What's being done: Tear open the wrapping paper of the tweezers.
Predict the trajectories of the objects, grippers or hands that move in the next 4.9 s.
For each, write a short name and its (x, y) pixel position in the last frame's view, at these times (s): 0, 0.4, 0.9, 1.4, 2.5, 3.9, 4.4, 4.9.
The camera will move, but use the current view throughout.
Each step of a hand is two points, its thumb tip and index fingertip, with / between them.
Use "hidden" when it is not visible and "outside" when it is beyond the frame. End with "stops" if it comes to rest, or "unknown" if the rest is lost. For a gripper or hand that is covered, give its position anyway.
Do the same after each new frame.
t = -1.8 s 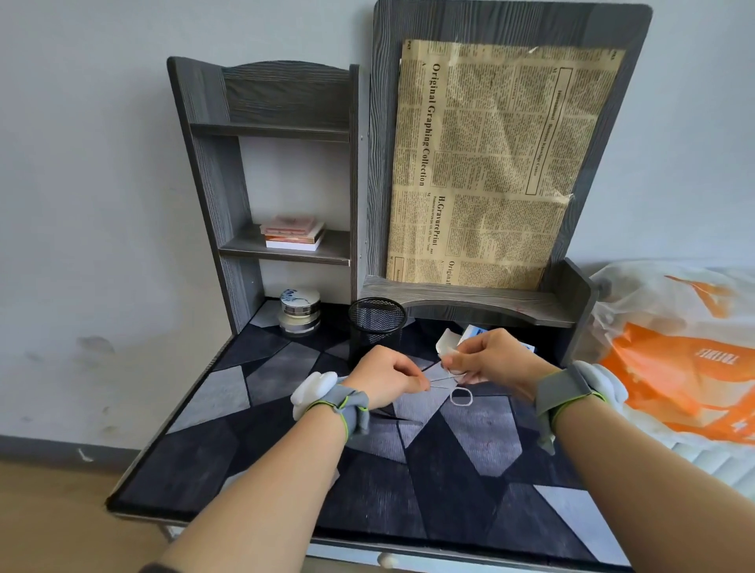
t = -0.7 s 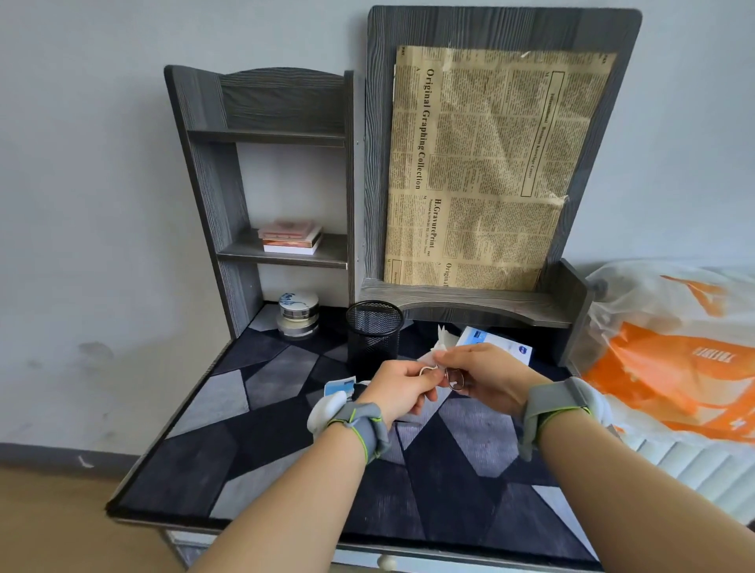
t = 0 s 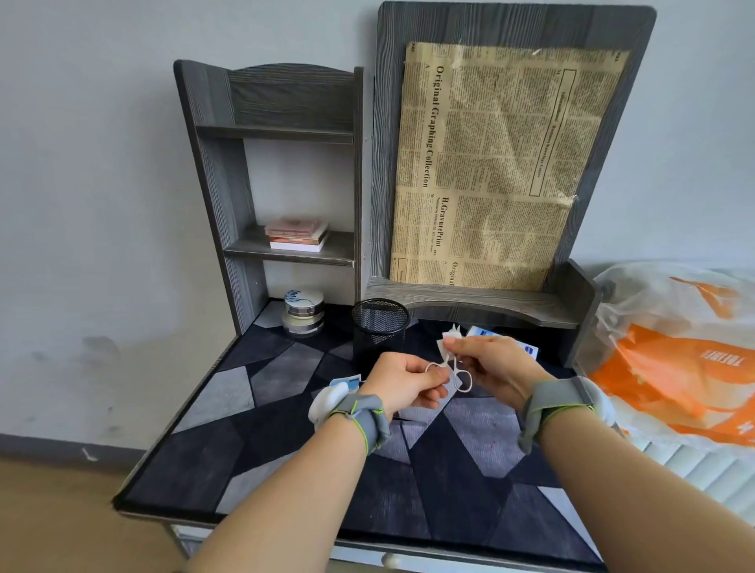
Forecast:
small metal scissors: (453, 366) (453, 369) (439, 364) (445, 366) (429, 357) (429, 363) (429, 368) (436, 363)
small white wipe: (451, 339) (457, 335) (449, 344) (447, 339) (468, 330) (449, 336) (456, 334) (463, 332)
left hand: (449, 370)/(447, 379) (449, 381)/(445, 389) (447, 366)/(439, 371) (436, 352)/(429, 360) (420, 355)/(417, 368) (419, 356)/(437, 368) stops
right hand: (441, 341)/(448, 348) (448, 335)/(456, 339) (440, 337)/(455, 342) (437, 339)/(454, 346) (460, 326)/(466, 335) (431, 361)/(421, 360) (427, 351)/(420, 349) (463, 330)/(460, 332)

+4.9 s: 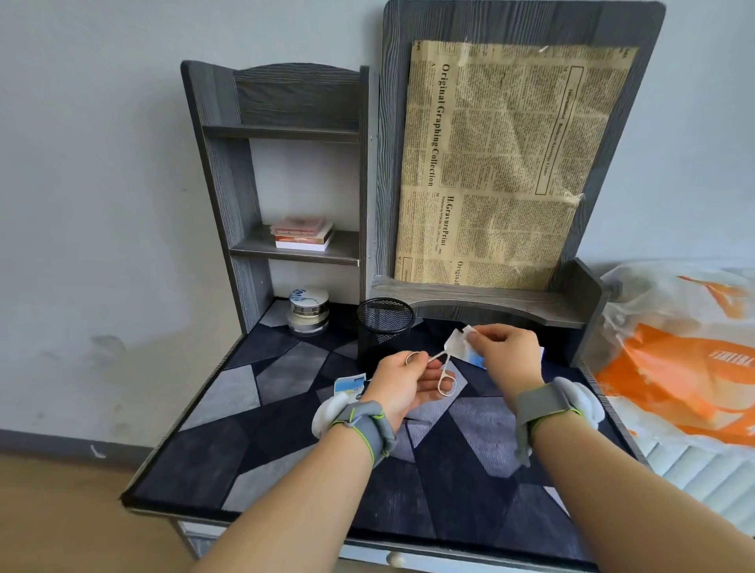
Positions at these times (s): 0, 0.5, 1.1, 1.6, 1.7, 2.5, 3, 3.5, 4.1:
small metal scissors: (441, 363) (438, 357) (440, 360) (438, 360) (435, 361) (444, 362) (444, 357) (439, 352) (446, 346)
small white wipe: (468, 332) (448, 336) (454, 337) (442, 341) (439, 341) (454, 338) (455, 336) (453, 342) (450, 341)
left hand: (426, 351)/(440, 365) (420, 350)/(435, 363) (421, 352)/(436, 366) (421, 352)/(435, 363) (417, 351)/(431, 363) (430, 354)/(442, 368) (427, 356)/(439, 367) (423, 351)/(430, 354) (425, 354)/(428, 364)
right hand: (468, 330)/(465, 332) (459, 332)/(436, 337) (442, 340)/(448, 341) (442, 352)/(435, 347) (443, 351)/(433, 345) (439, 343)/(451, 340) (442, 338)/(448, 338) (442, 346)/(449, 347) (435, 343)/(441, 347)

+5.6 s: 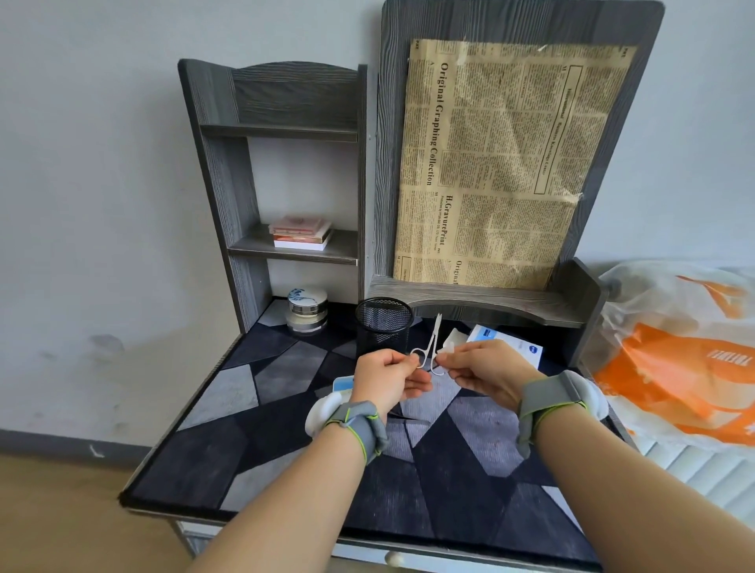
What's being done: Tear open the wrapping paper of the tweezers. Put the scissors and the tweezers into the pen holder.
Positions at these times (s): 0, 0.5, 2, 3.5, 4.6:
small metal scissors: (432, 347) (418, 310) hidden hidden hidden
metal tweezers: (408, 419) (408, 419) (408, 419) (421, 399) (448, 341)
small white wipe: (447, 347) (446, 332) (446, 350) (442, 408) (445, 341)
left hand: (417, 355)/(418, 366) (404, 303)/(404, 315) (360, 320)/(351, 330) (419, 390)/(417, 378) (453, 369)/(445, 387)
right hand: (434, 359)/(441, 352) (435, 338)/(441, 331) (442, 354)/(449, 350) (448, 404)/(437, 396) (446, 349)/(433, 334)

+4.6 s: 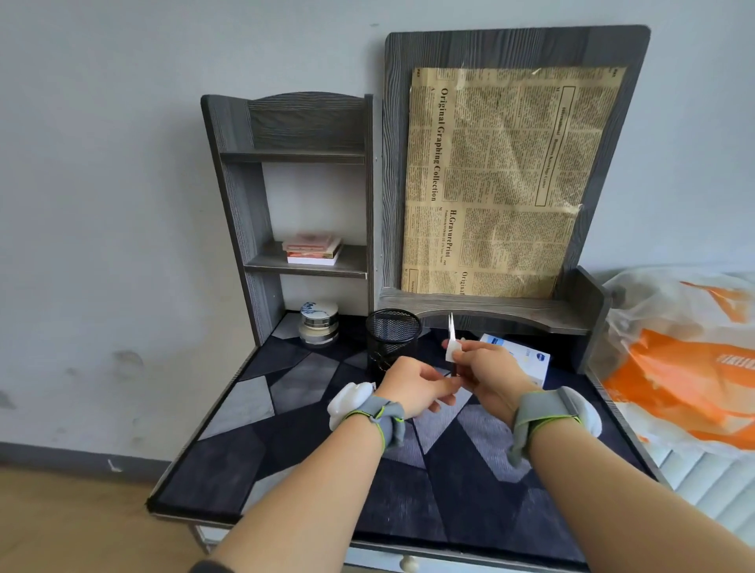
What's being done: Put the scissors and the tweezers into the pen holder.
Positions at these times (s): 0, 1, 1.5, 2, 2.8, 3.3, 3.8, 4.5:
metal tweezers: (452, 346) (458, 360) (456, 360) (453, 365) (443, 351) (446, 350) (444, 351) (433, 355)
small white wipe: (453, 350) (461, 327) (456, 330) (459, 332) (440, 342) (444, 342) (457, 328) (440, 333)
left hand: (461, 377)/(454, 395) (458, 381)/(454, 404) (457, 378)/(456, 398) (450, 382)/(448, 387) (445, 367)/(448, 371) (444, 366)/(445, 368) (442, 365)/(442, 369) (435, 367)/(435, 371)
right hand: (454, 357)/(441, 343) (456, 332)/(470, 323) (452, 333)/(464, 324) (456, 335)/(466, 326) (440, 342)/(437, 340) (449, 342)/(444, 340) (457, 327)/(457, 324) (441, 337)/(437, 334)

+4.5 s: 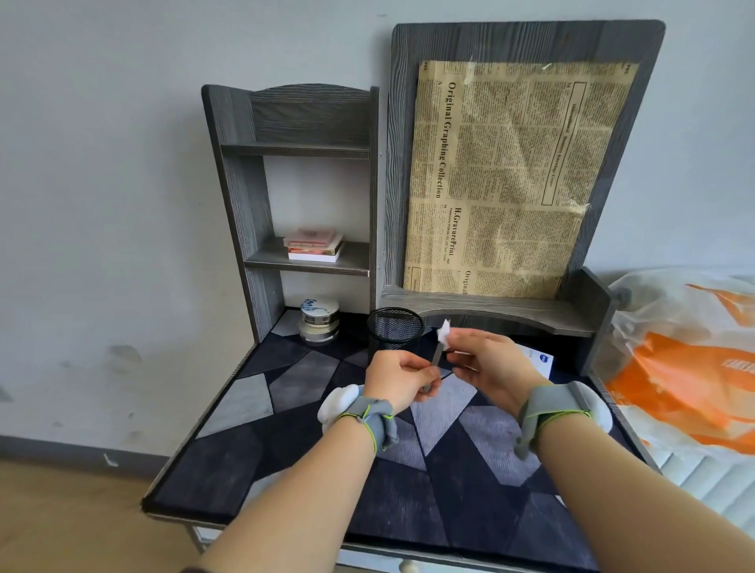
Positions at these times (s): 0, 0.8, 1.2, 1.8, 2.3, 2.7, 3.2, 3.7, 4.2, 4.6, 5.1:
metal tweezers: (436, 356) (444, 357) (446, 360) (435, 346) (431, 356) (433, 351) (441, 358) (438, 354) (431, 335) (409, 324) (370, 332)
small white wipe: (444, 333) (450, 332) (457, 331) (467, 328) (446, 331) (444, 331) (453, 329) (441, 351) (467, 340) (443, 352) (444, 357)
left hand: (437, 368)/(438, 372) (447, 367)/(445, 368) (446, 372)/(445, 372) (428, 363)/(425, 368) (428, 367)/(433, 375) (433, 361)/(440, 370) (438, 374)/(440, 382) (436, 370)/(441, 376) (412, 347)/(421, 344) (393, 328)/(394, 326) (366, 321)/(374, 320)
right hand: (445, 338)/(440, 334) (447, 334)/(449, 332) (455, 326)/(450, 342) (473, 328)/(460, 340) (457, 337)/(442, 329) (448, 353)/(437, 332) (448, 334)/(451, 335) (432, 355)/(432, 355) (459, 341)/(464, 341) (436, 354)/(440, 351) (439, 362)/(445, 354)

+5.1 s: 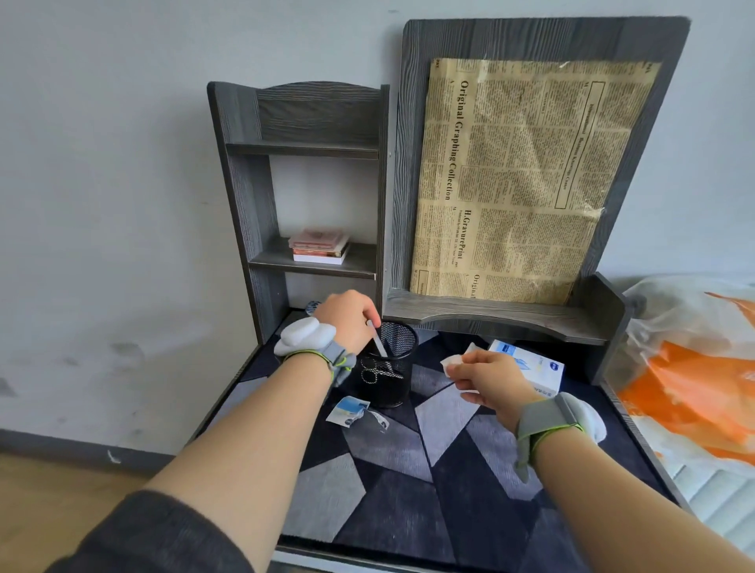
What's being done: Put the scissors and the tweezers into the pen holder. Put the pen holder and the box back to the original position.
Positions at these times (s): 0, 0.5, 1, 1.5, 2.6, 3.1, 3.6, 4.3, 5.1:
small metal scissors: (380, 372) (380, 372) (380, 372) (380, 372) hidden hidden (417, 290) stops
metal tweezers: (377, 340) (408, 368) (408, 368) hidden (430, 297) (424, 296) stops
small white wipe: (452, 364) (452, 371) (426, 383) (350, 407) hidden hidden hidden hidden hidden
black mesh pen holder: (387, 364) (387, 364) (387, 364) (387, 364) (428, 283) (431, 283) (428, 278) stops
left hand: (371, 326)/(380, 325) (371, 348)/(378, 343) (389, 315)/(384, 332) (340, 360)/(350, 361) (409, 298)/(411, 276) (433, 304)/(405, 269) (416, 317)/(404, 266) (408, 322)/(398, 278) (433, 379)/(443, 372)
right hand: (446, 369)/(453, 361) (448, 376)/(456, 370) (430, 386)/(428, 380) (385, 390)/(390, 402) (439, 290)/(453, 279) (439, 303)/(460, 282) (443, 317)/(438, 272) (472, 322)/(466, 285) (513, 378)/(514, 347)

